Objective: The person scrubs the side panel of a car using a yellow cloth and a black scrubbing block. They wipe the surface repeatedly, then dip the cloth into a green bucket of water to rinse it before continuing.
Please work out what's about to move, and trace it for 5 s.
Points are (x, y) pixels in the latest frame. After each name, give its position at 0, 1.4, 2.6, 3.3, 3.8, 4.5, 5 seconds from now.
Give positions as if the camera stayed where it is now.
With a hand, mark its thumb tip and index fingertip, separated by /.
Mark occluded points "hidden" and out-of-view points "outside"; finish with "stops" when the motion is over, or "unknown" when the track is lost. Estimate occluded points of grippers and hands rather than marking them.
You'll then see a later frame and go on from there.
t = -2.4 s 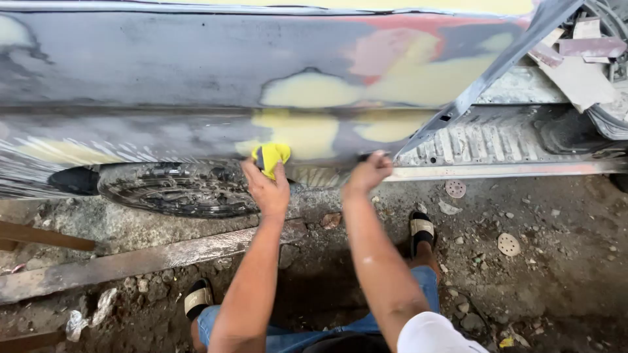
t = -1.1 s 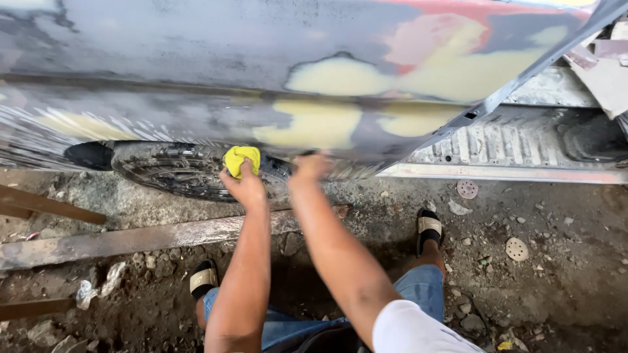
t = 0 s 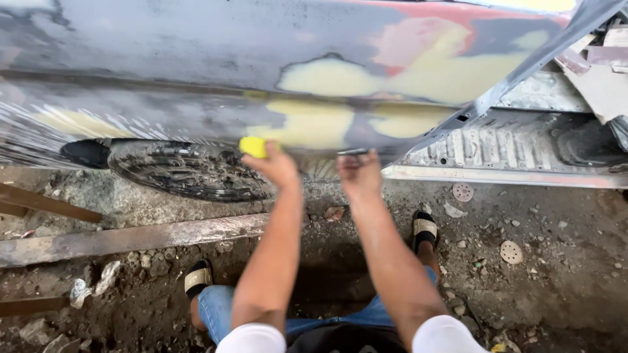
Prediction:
yellow cloth: (253, 147) (370, 142) (248, 0) outside (279, 50) (274, 60) (271, 62)
black scrubbing block: (353, 153) (426, 179) (516, 30) (488, 17) (526, 77) (350, 85) (391, 72)
left hand: (267, 143)/(250, 145) (377, 139)/(373, 133) (297, 43)/outside (297, 37)/outside (325, 103)/(291, 55) (318, 94)/(286, 59) (318, 101)/(286, 59)
right hand: (373, 152)/(358, 152) (438, 180)/(435, 180) (510, 54)/(530, 25) (462, 36)/outside (490, 99)/(523, 66) (340, 107)/(355, 82) (369, 90)/(381, 80)

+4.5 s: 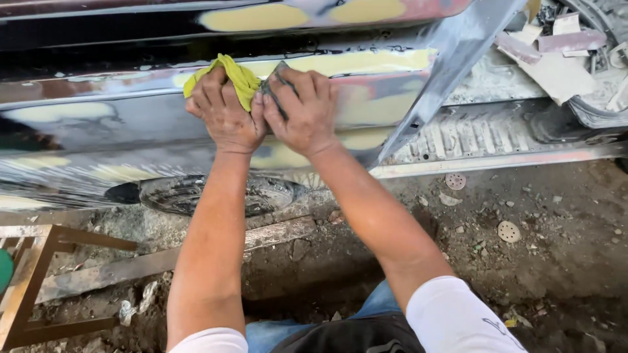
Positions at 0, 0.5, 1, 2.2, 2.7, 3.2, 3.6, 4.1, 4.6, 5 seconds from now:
yellow cloth: (228, 76) (225, 77) (224, 74) (216, 71) (215, 72) (216, 75) (278, 100) (187, 98) (404, 99) (373, 123)
black scrubbing block: (275, 83) (297, 71) (306, 69) (281, 82) (263, 88) (288, 119) (384, 103) (395, 102) (444, 101) (446, 107)
left hand: (261, 93)/(235, 74) (260, 97)/(235, 74) (257, 96)/(232, 73) (245, 97)/(229, 71) (243, 91)/(227, 69) (249, 98)/(230, 77) (298, 123)/(295, 100) (228, 121)/(201, 98) (388, 124)/(410, 103) (341, 140)/(361, 124)
right hand: (271, 98)/(277, 80) (287, 84)/(291, 77) (299, 86)/(304, 78) (270, 116)/(267, 75) (259, 117)/(251, 82) (303, 137)/(280, 126) (391, 121)/(372, 111) (391, 114)/(382, 108) (423, 117)/(438, 101) (427, 123)/(442, 108)

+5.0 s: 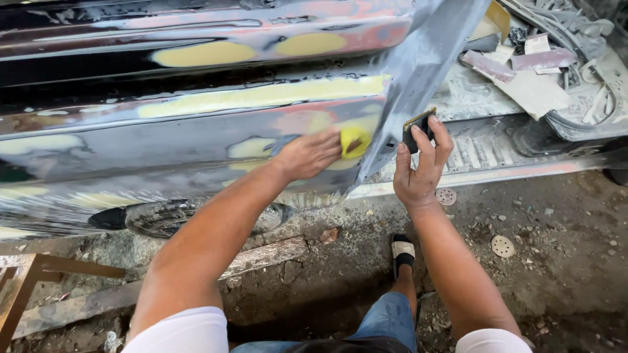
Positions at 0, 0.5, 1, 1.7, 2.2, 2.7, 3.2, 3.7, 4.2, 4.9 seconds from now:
yellow cloth: (354, 143) (378, 147) (298, 92) (295, 94) (295, 92) (294, 96) stops
black scrubbing block: (418, 129) (417, 134) (380, 120) (357, 163) (379, 144) (377, 118) (382, 110) (374, 112) (375, 127) (372, 133)
left hand: (324, 160)/(343, 144) (354, 165)/(373, 148) (297, 127)/(305, 95) (296, 127)/(303, 96) (294, 126)/(302, 94) (296, 130)/(302, 97) stops
right hand: (402, 144)/(414, 131) (407, 146)/(422, 127) (364, 132)/(375, 115) (348, 165)/(359, 153) (371, 152)/(383, 140) (366, 132)/(376, 121) (370, 125)/(382, 112) (364, 129)/(377, 118) (363, 137)/(375, 127) (362, 142)/(375, 131)

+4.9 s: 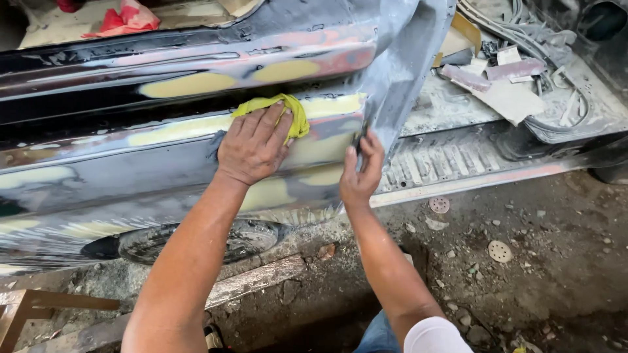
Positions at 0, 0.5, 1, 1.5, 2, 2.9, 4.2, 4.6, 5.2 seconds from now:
yellow cloth: (281, 110) (284, 109) (283, 108) (282, 110) (281, 109) (203, 117) (193, 117) (329, 99) (89, 139)
black scrubbing block: (360, 140) (362, 124) (361, 120) (356, 132) (349, 117) (346, 111) (331, 112) (358, 113) (271, 129)
left hand: (285, 143)/(288, 113) (285, 143)/(289, 113) (287, 139)/(288, 111) (287, 142)/(288, 114) (283, 145)/(288, 113) (229, 138)/(211, 116) (221, 137)/(199, 116) (335, 128)/(333, 102) (128, 154)/(95, 135)
right hand: (352, 150)/(363, 138) (353, 135)/(362, 126) (352, 134)/(363, 123) (347, 141)/(359, 135) (341, 130)/(350, 120) (349, 126)/(348, 119) (339, 127)/(335, 121) (351, 125)/(354, 115) (269, 142)/(274, 136)

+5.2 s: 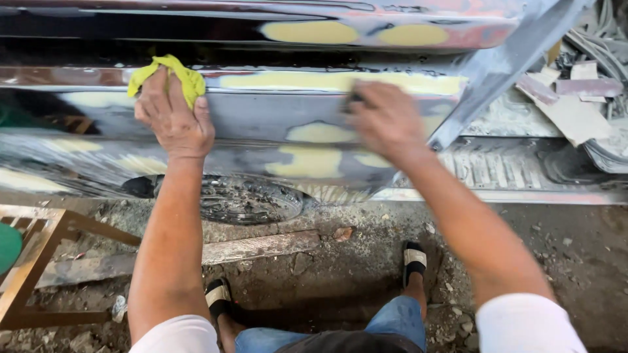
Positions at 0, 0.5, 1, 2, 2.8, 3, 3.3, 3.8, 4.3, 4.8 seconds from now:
yellow cloth: (170, 75) (158, 76) (232, 81) (229, 78) (232, 75) (229, 74) (230, 79) (462, 84) (334, 148) (323, 170)
black scrubbing block: (355, 100) (398, 103) (303, 106) (437, 99) (443, 96) (344, 94) (401, 97) (534, 95) (502, 123) (406, 152)
left hand: (204, 98)/(175, 72) (193, 95)/(163, 75) (258, 105)/(240, 80) (258, 101)/(238, 78) (258, 100)/(239, 77) (257, 100)/(238, 77) (258, 101)/(238, 80) (452, 116)/(473, 91) (289, 146)/(314, 153) (325, 165)/(322, 152)
right hand: (348, 114)/(358, 108) (404, 119)/(400, 113) (317, 122)/(306, 109) (438, 115)/(438, 109) (450, 114)/(451, 104) (356, 117)/(348, 99) (410, 115)/(407, 104) (524, 110)/(545, 96) (495, 141)/(510, 127) (422, 154)/(417, 145)

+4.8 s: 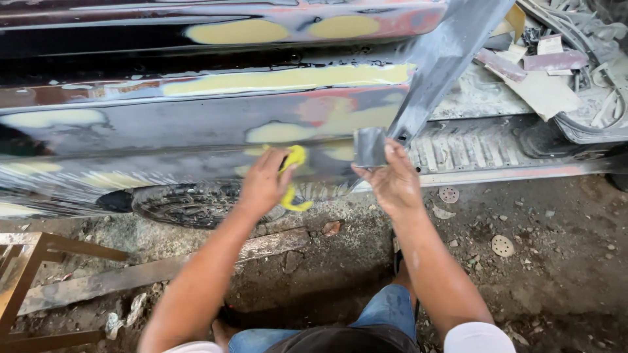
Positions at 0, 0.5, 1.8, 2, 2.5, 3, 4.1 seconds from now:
yellow cloth: (292, 172) (314, 179) (361, 95) (361, 91) (366, 92) (381, 91) (383, 92)
black scrubbing block: (370, 147) (319, 139) (257, 99) (259, 99) (268, 97) (184, 98) (267, 103)
left hand: (295, 167)/(290, 153) (314, 139)/(317, 135) (257, 121)/(251, 101) (256, 121)/(251, 101) (270, 120)/(265, 101) (198, 119)/(182, 101) (266, 121)/(266, 106)
right hand: (386, 147)/(380, 139) (345, 139)/(338, 132) (353, 93)/(365, 82) (353, 92)/(365, 81) (358, 91)/(369, 79) (376, 85)/(385, 73) (377, 88)/(388, 75)

